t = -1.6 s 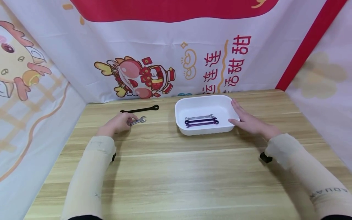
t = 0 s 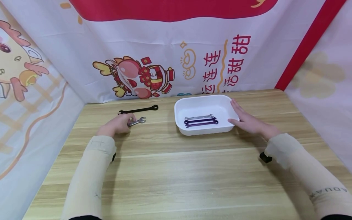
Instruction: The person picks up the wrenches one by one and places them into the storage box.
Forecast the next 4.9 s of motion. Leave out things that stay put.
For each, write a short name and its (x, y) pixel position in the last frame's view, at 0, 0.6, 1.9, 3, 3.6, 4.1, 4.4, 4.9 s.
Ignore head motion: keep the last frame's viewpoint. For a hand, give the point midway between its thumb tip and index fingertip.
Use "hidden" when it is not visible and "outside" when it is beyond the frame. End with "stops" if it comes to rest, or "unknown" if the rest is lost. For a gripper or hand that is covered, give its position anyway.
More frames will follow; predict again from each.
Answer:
silver open-end wrench: (132, 123) (132, 124) (132, 122) (134, 124) (135, 123) (137, 121) (139, 120) (145, 119)
left hand: (129, 126) (129, 126) (131, 125) (131, 125) (133, 124) (134, 122) (137, 121) (143, 120)

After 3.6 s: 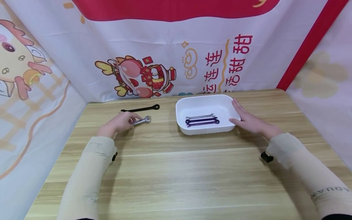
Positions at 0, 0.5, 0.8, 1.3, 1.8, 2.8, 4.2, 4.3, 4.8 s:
silver open-end wrench: (137, 122) (138, 120) (141, 119) (147, 119) (151, 116) (165, 108) (192, 103) (193, 104) (197, 104)
left hand: (135, 123) (136, 121) (138, 121) (145, 119) (149, 117) (164, 109) (191, 105) (192, 105) (195, 106)

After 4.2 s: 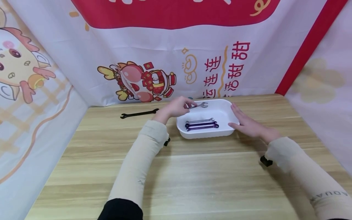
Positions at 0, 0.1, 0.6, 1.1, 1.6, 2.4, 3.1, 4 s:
silver open-end wrench: (192, 107) (193, 108) (197, 108) (199, 109) (199, 112) (199, 117) stops
left hand: (190, 109) (192, 109) (195, 110) (197, 110) (197, 113) (197, 116) stops

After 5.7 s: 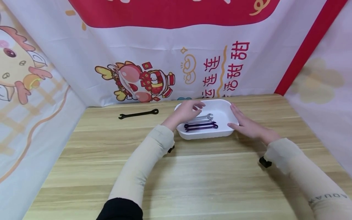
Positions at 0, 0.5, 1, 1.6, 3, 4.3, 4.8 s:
left hand: (201, 108) (197, 105) (183, 101) (165, 101) (143, 110) (140, 116) (140, 116)

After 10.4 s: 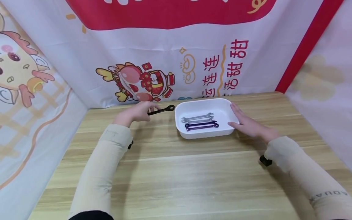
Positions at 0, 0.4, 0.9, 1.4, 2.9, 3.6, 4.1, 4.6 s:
black combination wrench: (155, 112) (161, 110) (170, 109) (179, 108) (203, 106) (210, 107) (204, 108) (201, 109)
left hand: (152, 114) (158, 112) (166, 111) (175, 110) (198, 108) (204, 109) (200, 110) (198, 111)

